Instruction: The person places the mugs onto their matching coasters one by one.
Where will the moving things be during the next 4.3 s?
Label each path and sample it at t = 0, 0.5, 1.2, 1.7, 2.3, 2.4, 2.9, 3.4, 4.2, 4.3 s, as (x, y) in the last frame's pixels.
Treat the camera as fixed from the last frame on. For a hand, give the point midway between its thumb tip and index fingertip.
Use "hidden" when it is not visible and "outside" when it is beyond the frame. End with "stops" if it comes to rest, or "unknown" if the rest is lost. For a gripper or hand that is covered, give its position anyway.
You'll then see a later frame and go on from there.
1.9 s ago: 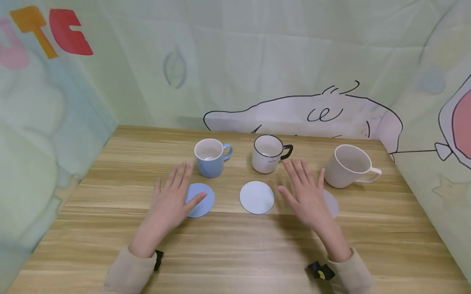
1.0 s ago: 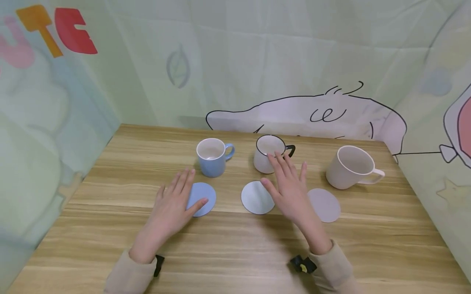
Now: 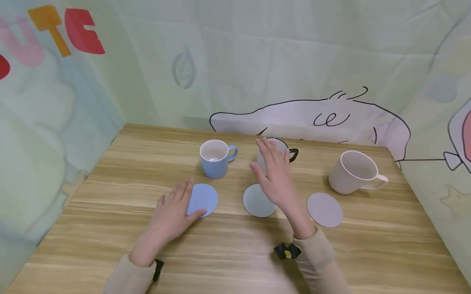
left hand: (191, 193) (190, 197) (185, 204) stops
right hand: (245, 151) (237, 149) (228, 145) (225, 141) (223, 140) (221, 140) (220, 141) (219, 143) stops

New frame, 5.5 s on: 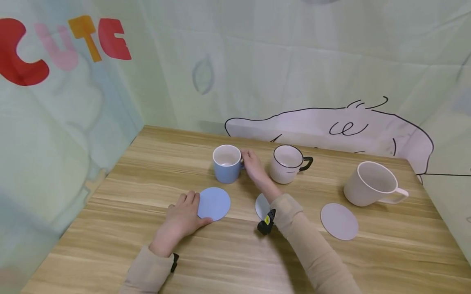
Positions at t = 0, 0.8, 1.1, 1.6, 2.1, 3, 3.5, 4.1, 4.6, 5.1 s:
blue mug: (227, 164) (228, 165) (231, 165) (232, 166) (232, 167) (229, 170) (228, 173) (223, 178) (219, 184) (215, 188)
right hand: (232, 151) (236, 154) (238, 155) (239, 156) (240, 158) (239, 160) (238, 163) (234, 166) (232, 172) (228, 175)

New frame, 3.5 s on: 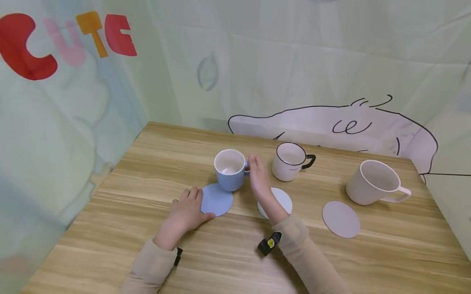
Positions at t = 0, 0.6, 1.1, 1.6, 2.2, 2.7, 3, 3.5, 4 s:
blue mug: (230, 170) (226, 174) (222, 180) (218, 183) (214, 186) (215, 188) stops
right hand: (241, 160) (237, 163) (235, 168) (231, 171) (227, 173) (226, 174) stops

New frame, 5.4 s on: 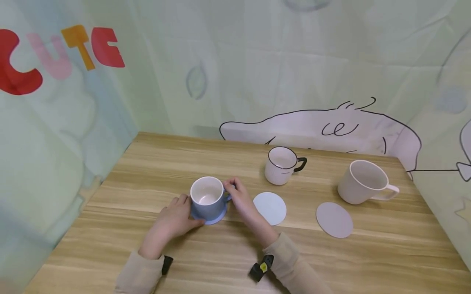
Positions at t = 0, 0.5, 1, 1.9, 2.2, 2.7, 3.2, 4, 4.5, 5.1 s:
left hand: (190, 209) (191, 207) (189, 200) (194, 195) (196, 194) (199, 195) (210, 195) (222, 198) (236, 198) (245, 199)
right hand: (216, 183) (220, 178) (223, 173) (228, 170) (232, 168) (238, 164) (248, 159) (274, 155) (284, 156) (292, 154)

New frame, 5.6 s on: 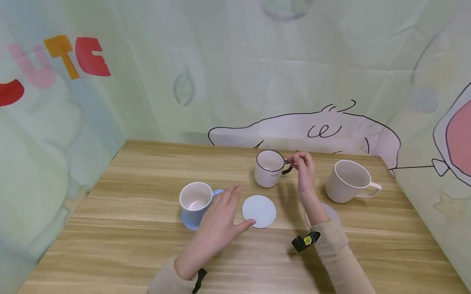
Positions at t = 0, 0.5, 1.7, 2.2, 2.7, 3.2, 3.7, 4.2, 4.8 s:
left hand: (239, 202) (241, 200) (246, 207) (248, 210) (244, 211) stops
right hand: (285, 156) (287, 153) (284, 153) (282, 153) (279, 154) (277, 155) (274, 157) stops

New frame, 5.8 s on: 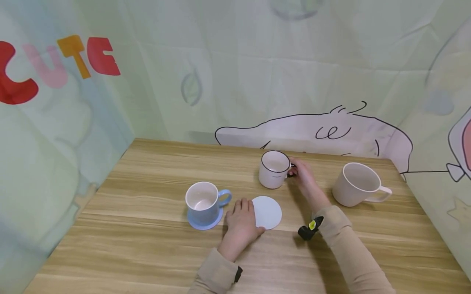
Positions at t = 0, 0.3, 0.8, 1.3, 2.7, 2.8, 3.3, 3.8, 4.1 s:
white mug with black rim and handle: (274, 169) (274, 170) (274, 169) (274, 169) (271, 170) (271, 170) (272, 176) stops
right hand: (280, 160) (280, 161) (284, 161) (286, 162) (285, 162) (285, 162) (285, 167) stops

